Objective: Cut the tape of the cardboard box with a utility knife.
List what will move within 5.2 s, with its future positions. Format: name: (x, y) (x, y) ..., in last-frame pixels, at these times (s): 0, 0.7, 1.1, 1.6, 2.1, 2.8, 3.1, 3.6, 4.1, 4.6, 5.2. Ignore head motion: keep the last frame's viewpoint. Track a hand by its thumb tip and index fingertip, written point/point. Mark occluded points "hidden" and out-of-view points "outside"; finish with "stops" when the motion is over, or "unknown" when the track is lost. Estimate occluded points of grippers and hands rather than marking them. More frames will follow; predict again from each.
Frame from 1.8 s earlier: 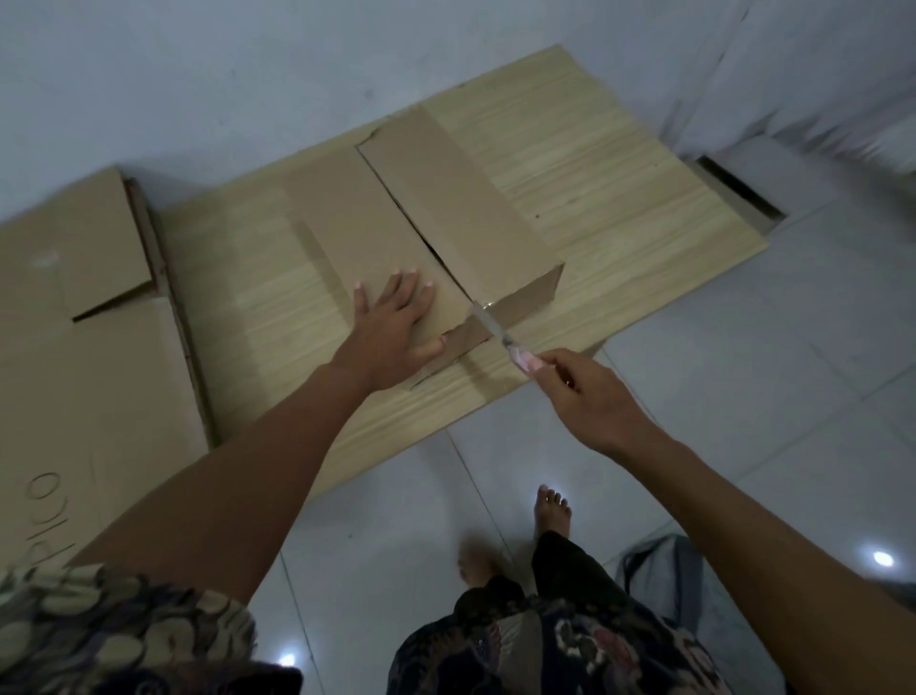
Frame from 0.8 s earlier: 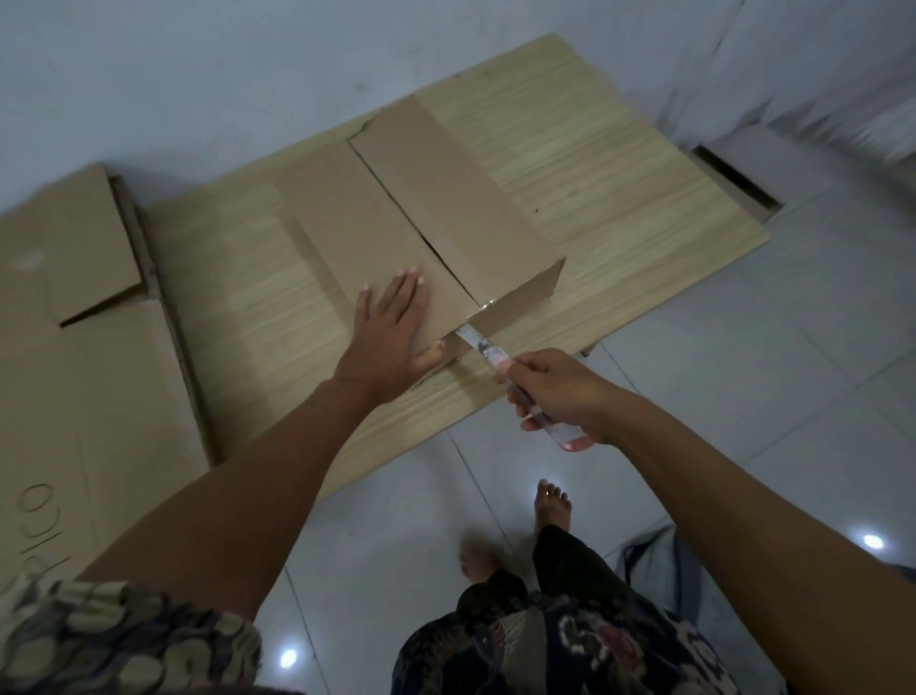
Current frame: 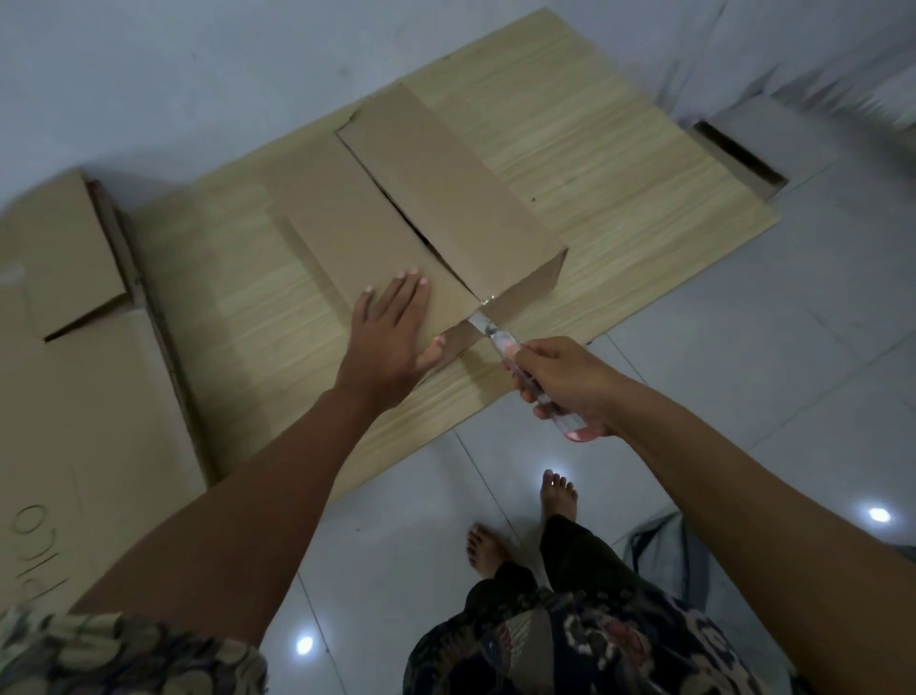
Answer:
brown cardboard box with pink printing inside: (415, 229) (418, 219) (419, 212) (402, 227) (398, 249) (387, 259) (372, 247) (338, 230) stops
pink utility knife: (527, 373) (566, 329) (605, 294) (527, 147) (461, 70) (473, 95) (476, 99) (481, 104) (487, 112) (499, 105) (504, 123)
left hand: (438, 335)/(419, 285) (465, 312)/(440, 267) (461, 245)/(433, 260) (407, 253)/(369, 248) (415, 149)/(357, 143) (400, 155)/(364, 153) (414, 162)/(380, 149) (404, 164)/(376, 149) (403, 169)/(381, 151) (411, 171)/(390, 148) (412, 170)/(393, 151)
right hand: (501, 338)/(502, 380) (538, 293)/(534, 335) (593, 287)/(613, 333) (505, 168)/(524, 190) (457, 94)/(447, 96) (457, 118)/(438, 125) (458, 127)/(440, 136) (449, 143)/(466, 160) (458, 155)/(470, 171) (460, 157)/(484, 163) (473, 164)/(488, 181)

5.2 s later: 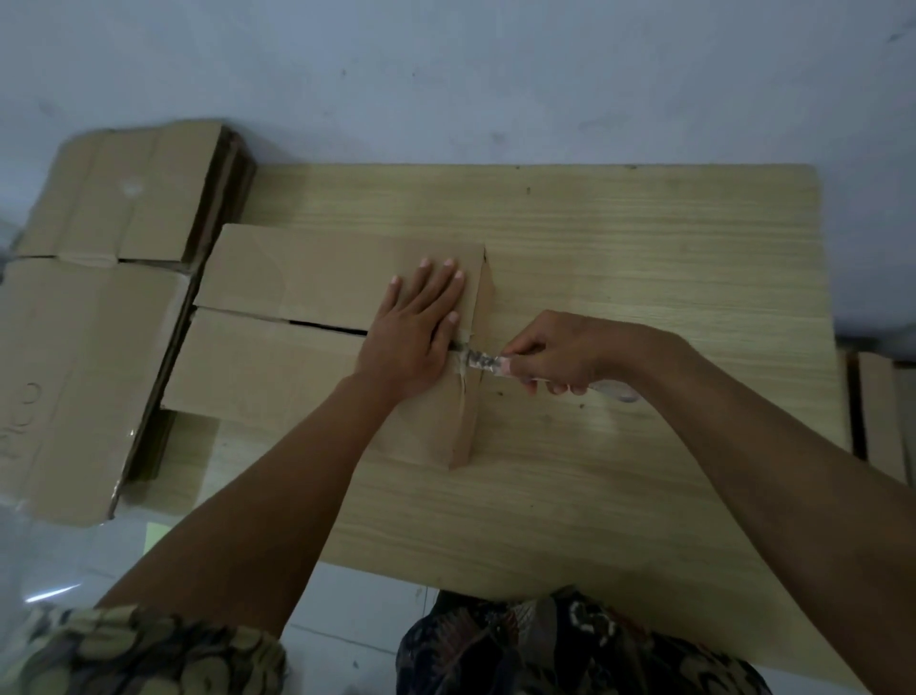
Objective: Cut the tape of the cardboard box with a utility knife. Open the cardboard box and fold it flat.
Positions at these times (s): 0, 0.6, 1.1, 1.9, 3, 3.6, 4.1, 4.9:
brown cardboard box with pink printing inside: (332, 338) (337, 338) (337, 339) (306, 371) (294, 386) (354, 378) (364, 348) (389, 302)
pink utility knife: (527, 371) (515, 384) (491, 421) hidden (582, 397) stops
left hand: (449, 314)/(456, 274) (439, 339)/(419, 348) (437, 334)/(415, 344) (378, 373)/(370, 400) (207, 420)/(207, 440) (202, 426)/(198, 429) (280, 368)/(231, 342) (290, 311)/(303, 339)
right hand: (500, 360)/(508, 384) (493, 371)/(497, 391) (478, 400)/(496, 432) (448, 342)/(467, 303) (415, 342)/(478, 286) (507, 376)/(542, 368) (487, 377)/(514, 379) (482, 287)/(503, 304)

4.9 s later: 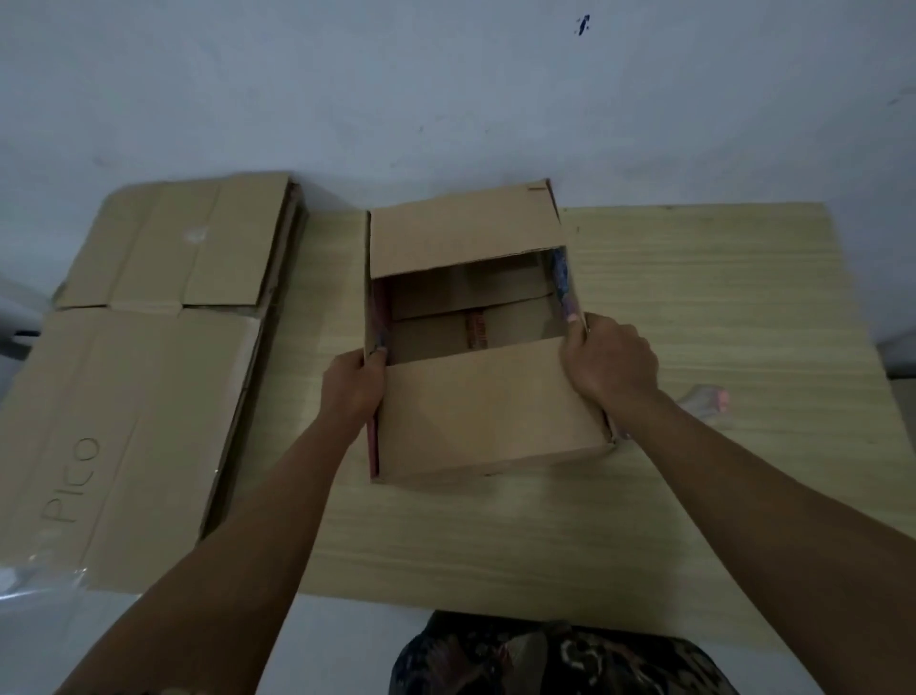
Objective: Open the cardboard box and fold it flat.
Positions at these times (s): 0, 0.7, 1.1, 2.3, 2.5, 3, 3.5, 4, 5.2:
brown cardboard box with pink printing inside: (479, 332) (474, 334) (475, 363) (487, 363) (490, 378) (504, 400) (501, 420) (489, 459) (372, 466)
left hand: (380, 346)/(389, 374) (437, 283)/(445, 237) (455, 233)/(470, 216) (474, 227)/(464, 173) (468, 250)/(458, 198) (467, 268)/(464, 230) (725, 408)/(645, 376) (555, 362)/(566, 352) (215, 407)/(243, 419)
right hand: (577, 313)/(586, 329) (494, 313)/(525, 344) (435, 489)/(477, 433) (498, 430)/(504, 441) (511, 448)/(513, 466) (544, 460)/(562, 459) (681, 470)/(709, 471) (659, 481)/(625, 449) (508, 447)/(549, 462)

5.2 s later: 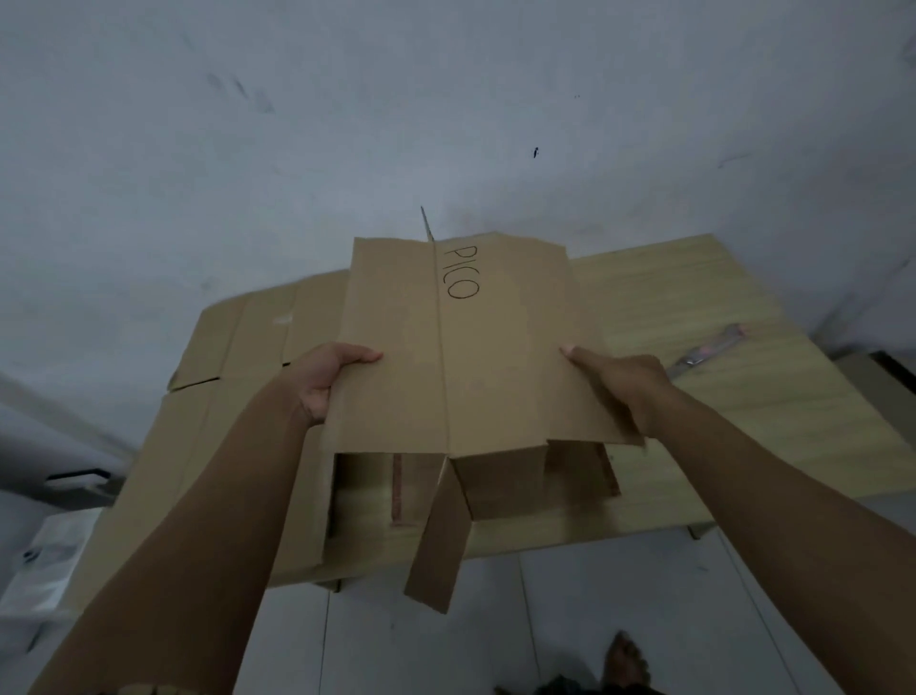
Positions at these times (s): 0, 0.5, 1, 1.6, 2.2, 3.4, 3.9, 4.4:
brown cardboard box with pink printing inside: (479, 387) (453, 383) (459, 370) (446, 362) (459, 357) (451, 358) (453, 360) (462, 376)
left hand: (378, 361)/(393, 369) (379, 356)/(344, 305) (519, 409)/(495, 349) (493, 385)/(486, 359) (519, 367)/(484, 321) (479, 267)/(441, 247) (476, 256)/(434, 241) (468, 257)/(446, 247)
right hand: (563, 347)/(588, 374) (548, 377)/(532, 372) (557, 380)/(535, 368) (506, 341)/(490, 331) (571, 388)/(553, 422) (549, 303)/(508, 350) (519, 249)/(498, 276) (496, 248)/(489, 244)

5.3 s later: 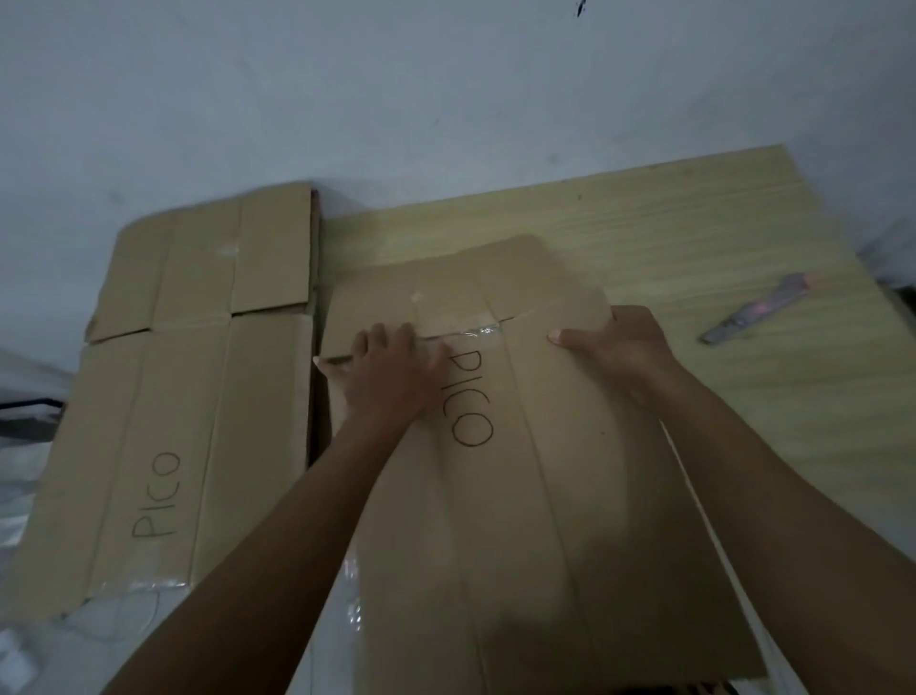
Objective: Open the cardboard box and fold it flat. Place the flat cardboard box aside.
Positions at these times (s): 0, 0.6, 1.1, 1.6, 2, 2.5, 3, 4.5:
brown cardboard box with pink printing inside: (508, 466) (509, 427) (507, 399) (371, 376) (111, 430) (113, 417) (69, 410) hidden
left hand: (443, 339)/(414, 337) (447, 426)/(378, 427) (402, 370)/(394, 368) (275, 282)/(284, 284) (60, 306)/(67, 302) (107, 377)/(91, 385) (103, 372)/(85, 405) outside/(898, 288)
right hand: (549, 331)/(572, 328) (562, 408)/(617, 391) (560, 322)/(572, 313) (507, 258)/(509, 260) (307, 299)/(310, 303) (286, 337)/(320, 339) (250, 359)/(306, 339) outside

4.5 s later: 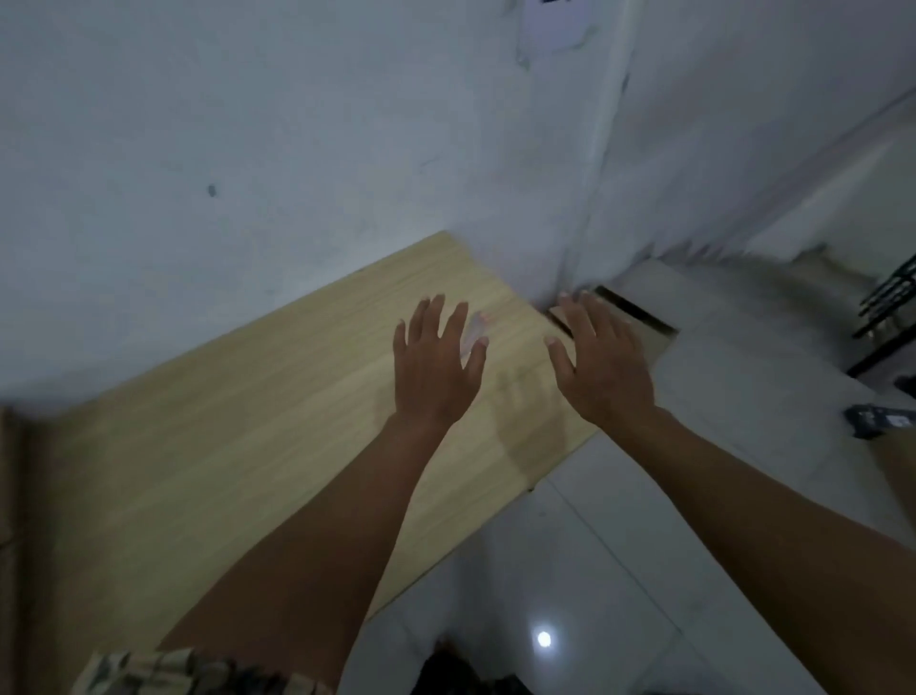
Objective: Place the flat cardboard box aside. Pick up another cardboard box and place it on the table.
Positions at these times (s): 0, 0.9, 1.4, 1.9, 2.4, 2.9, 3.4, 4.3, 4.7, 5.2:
pale beige cardboard box: (637, 318) (637, 318) (637, 318) (631, 322) (682, 259) (658, 153) (468, 220) (241, 407) (205, 365) (163, 414)
left hand: (478, 340)/(460, 312) (701, 259)/(668, 260) (677, 315)/(653, 322) (647, 344)/(626, 357) (696, 277)/(675, 293) (693, 165)/(651, 199) (508, 253)/(464, 294) (233, 477)/(209, 502) (174, 404)/(163, 406) (115, 400)/(109, 441)
right hand: (552, 339)/(567, 308) (741, 253)/(735, 247) (705, 295)/(699, 297) (659, 325)/(660, 322) (715, 258)/(706, 261) (711, 145)/(693, 143) (546, 215)/(528, 206) (313, 419)/(329, 393) (235, 374)/(258, 331) (234, 407)/(236, 387)

